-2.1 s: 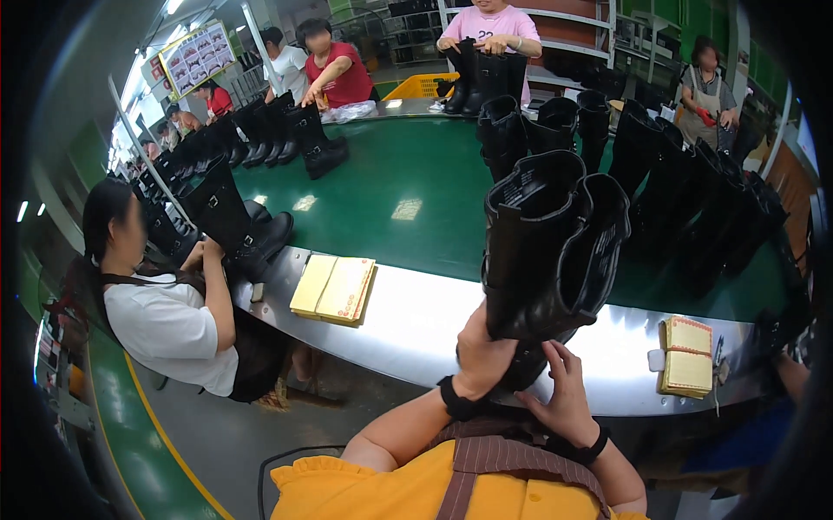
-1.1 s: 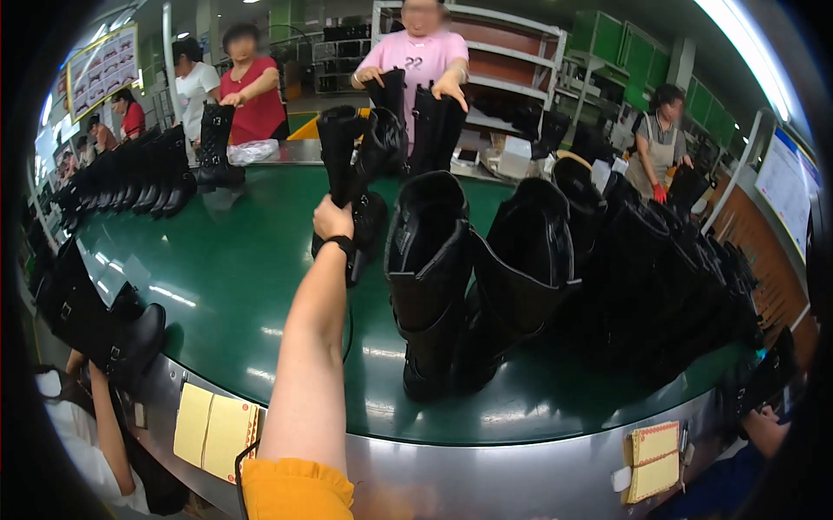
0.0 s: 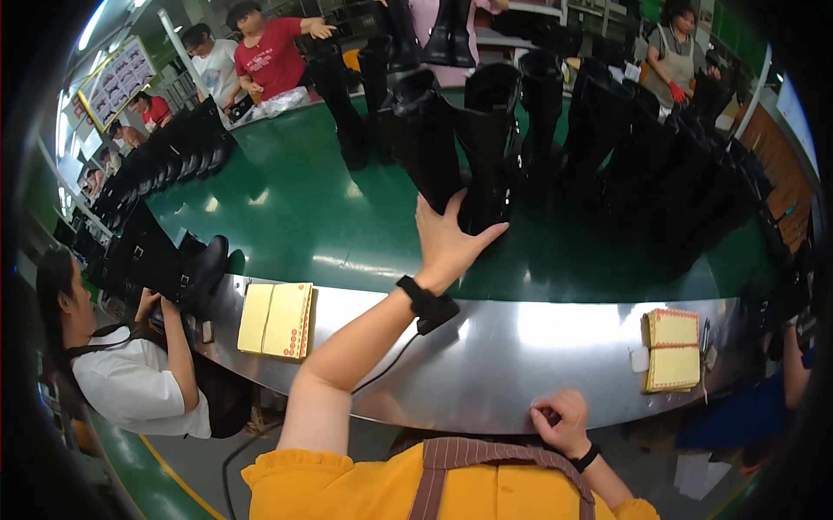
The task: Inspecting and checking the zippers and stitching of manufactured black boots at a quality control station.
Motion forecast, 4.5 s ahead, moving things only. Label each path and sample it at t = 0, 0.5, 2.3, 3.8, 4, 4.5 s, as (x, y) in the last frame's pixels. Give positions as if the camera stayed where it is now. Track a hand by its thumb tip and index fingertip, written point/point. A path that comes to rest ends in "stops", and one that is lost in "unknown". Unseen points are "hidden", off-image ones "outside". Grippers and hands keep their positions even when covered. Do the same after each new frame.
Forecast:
tall black quilted boot: (424, 143) (462, 232) (386, 335) (420, 344) (425, 332) (409, 351)
tall black quilted boot: (488, 143) (521, 213) (670, 363) stops
left hand: (499, 226)/(466, 193) (525, 271)/(495, 243) (325, 395)/(341, 371) (414, 259)/(384, 158) (419, 263)/(396, 163) (383, 399)/(217, 305)
right hand: (537, 411)/(541, 412) (522, 417)/(574, 343) (454, 281)/(469, 234) (461, 338)/(449, 320) (465, 334)/(481, 279) (500, 366)/(507, 359)

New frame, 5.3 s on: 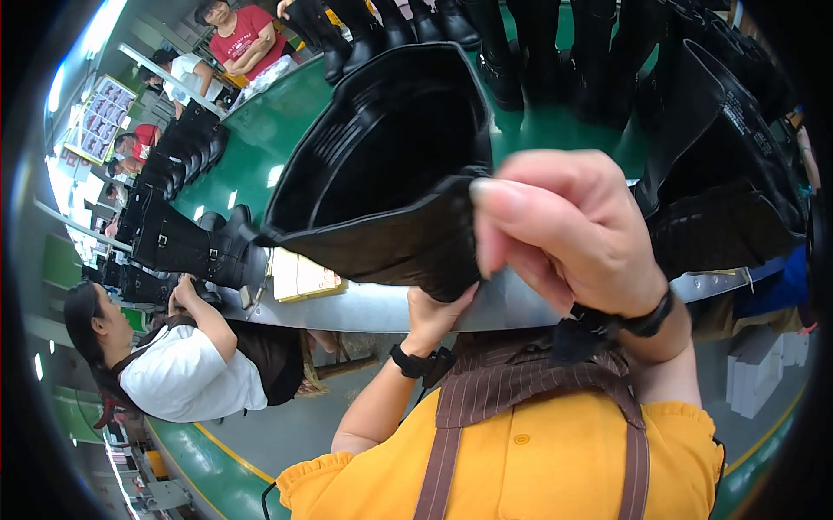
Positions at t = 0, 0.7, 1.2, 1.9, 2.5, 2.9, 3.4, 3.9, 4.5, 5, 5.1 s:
tall black quilted boot: (391, 195) (422, 185) stops
tall black quilted boot: (716, 188) (716, 188) (720, 192) (688, 173) (704, 196) (707, 184) (727, 181) (700, 177) (684, 184) (673, 197) (670, 199)
left hand: (475, 285)/(460, 266) (523, 315)/(507, 296) (670, 144)/(654, 116) (617, 168)/(613, 133) (612, 255)/(604, 248) (616, 258)/(610, 270) (686, 173)/(697, 199) (534, 296)/(537, 300) (567, 292)/(573, 295) (562, 266)/(570, 261) (551, 249)/(569, 233)

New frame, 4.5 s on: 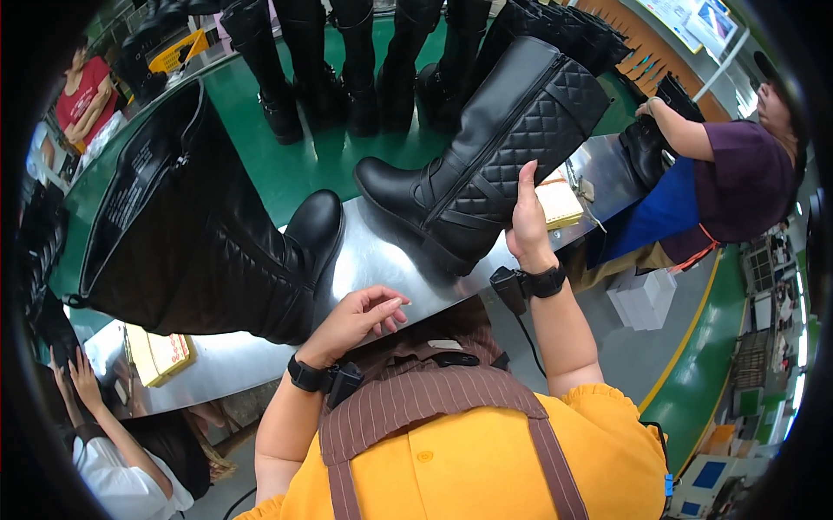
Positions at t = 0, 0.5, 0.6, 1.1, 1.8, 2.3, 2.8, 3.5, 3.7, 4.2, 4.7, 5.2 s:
tall black quilted boot: (208, 240) (208, 240) (208, 240) (208, 240) (208, 240) (208, 240) (208, 240) (208, 240) (208, 240) (208, 240) (208, 240) (145, 204)
tall black quilted boot: (495, 162) (487, 177) (484, 180) (495, 203) (453, 214) (458, 202) (459, 200) (464, 199) (467, 197) (475, 189) (483, 187) (241, 262)
small red sticker: hidden hidden hidden hidden hidden hidden (555, 187) (562, 144) (516, 157) (506, 165) (532, 139) hidden
left hand: (397, 303)/(406, 304) (383, 281)/(394, 272) (363, 269)/(383, 246) (364, 248)/(391, 238) (358, 250)/(371, 243) (353, 256)/(365, 245) (353, 259)/(364, 245) (361, 260)/(368, 244) (362, 258)/(372, 243) (363, 259)/(374, 242) (386, 267)/(400, 280) (372, 334)/(324, 293)
right hand: (534, 162)/(498, 160) (540, 171)/(506, 169) (541, 174)/(499, 168) (591, 156)/(569, 144) (567, 193)/(568, 192) (560, 193)/(559, 188) (557, 190)/(556, 188) (572, 145)/(577, 147) (522, 156)/(532, 155) (522, 157)/(548, 127) (487, 262)/(494, 229) (351, 343)/(318, 302)

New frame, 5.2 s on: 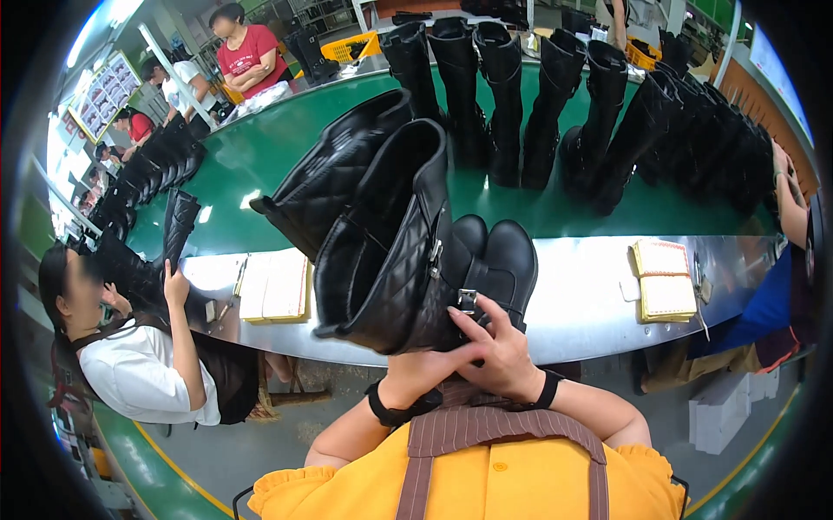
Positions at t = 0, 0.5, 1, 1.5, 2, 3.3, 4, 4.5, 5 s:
tall black quilted boot: (332, 175) (279, 166) (341, 68) (327, 71) stops
tall black quilted boot: (410, 253) (326, 166) (367, 72) (356, 72) stops
pair of tall black boots: (439, 88) (439, 88) (439, 88) (439, 88) (431, 89) (139, 263) stops
tall black quilted boot: (504, 107) (504, 107) (504, 107) (504, 107) (504, 107) (504, 107) (505, 160) (406, 190) (370, 216)
tall black quilted boot: (549, 110) (549, 110) (549, 110) (549, 110) (549, 110) (549, 110) (552, 147) (601, 190) (648, 234)
left hand: (487, 352)/(461, 305) (313, 175)/(302, 173) (363, 85)/(350, 93) (395, 101)/(375, 99) (454, 111)/(429, 100) (450, 182)/(430, 164) (534, 205)/(513, 191) (421, 258)/(396, 219) (443, 307)/(391, 266)
right hand: (461, 355)/(452, 310) (563, 328)/(571, 308) (546, 336)/(550, 327) (545, 338)/(550, 333) (542, 334)/(545, 330) (541, 331)/(544, 331) (522, 318)/(567, 241) (600, 251)/(603, 233) (644, 326)/(665, 321)

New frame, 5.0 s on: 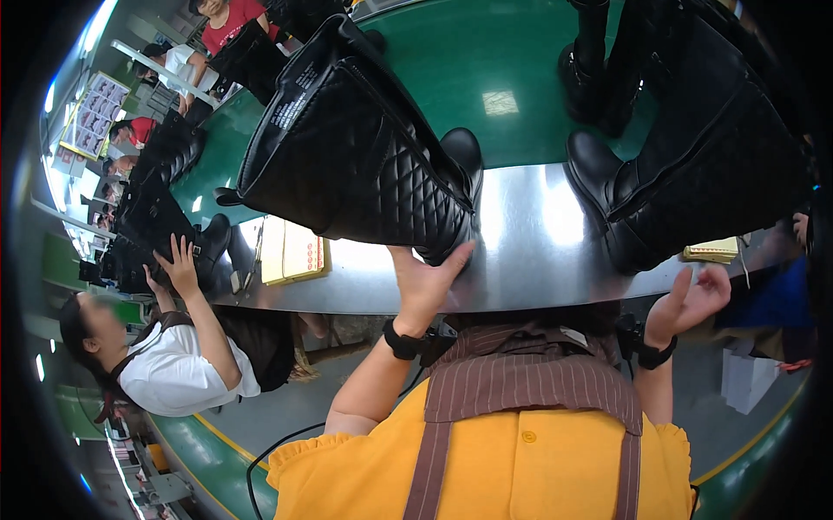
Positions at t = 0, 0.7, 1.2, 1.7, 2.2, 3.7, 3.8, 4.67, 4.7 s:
tall black quilted boot: (371, 156) (334, 164) (347, 162) (364, 170) (363, 163) (371, 158) stops
tall black quilted boot: (690, 169) (690, 169) (690, 169) (690, 169) (690, 169) (739, 155) (734, 161) (700, 158) (700, 156)
left hand: (465, 246)/(403, 206) (275, 291)/(134, 314) (329, 237)/(191, 250) (457, 268)/(442, 242) (452, 258)/(439, 242) (683, 137)/(656, 43) (689, 90)/outside (612, 227)/(603, 241) (614, 229)/(604, 245)
right hand: (688, 269)/(711, 265) (431, 175)/(442, 83) (484, 192)/(483, 162) (467, 241)/(473, 247) (467, 233)/(474, 251) (758, 238)/(785, 254) (754, 251)/(783, 261) (628, 251)/(638, 231) (628, 251)/(638, 233)

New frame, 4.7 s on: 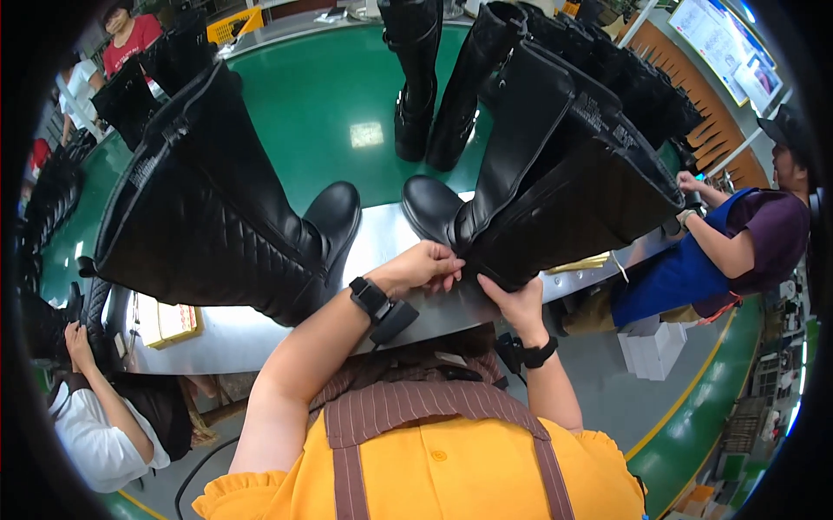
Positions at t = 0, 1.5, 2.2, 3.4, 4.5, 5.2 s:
tall black quilted boot: (553, 179) (553, 187) (551, 188) (484, 223) (474, 226) (477, 226)
metal thread snips: hidden hidden hidden (611, 214) (544, 302) (513, 302)
left hand: (463, 262)/(454, 279) (461, 266)/(452, 285) (456, 269)/(447, 287) (461, 316)/(481, 225) (487, 286)/(496, 264) (487, 265)/(486, 257)
right hand: (481, 281)/(489, 262) (485, 275)/(499, 263) (480, 275)/(494, 258) (558, 226)/(553, 222) (557, 310)/(545, 287) (522, 303)/(532, 285)

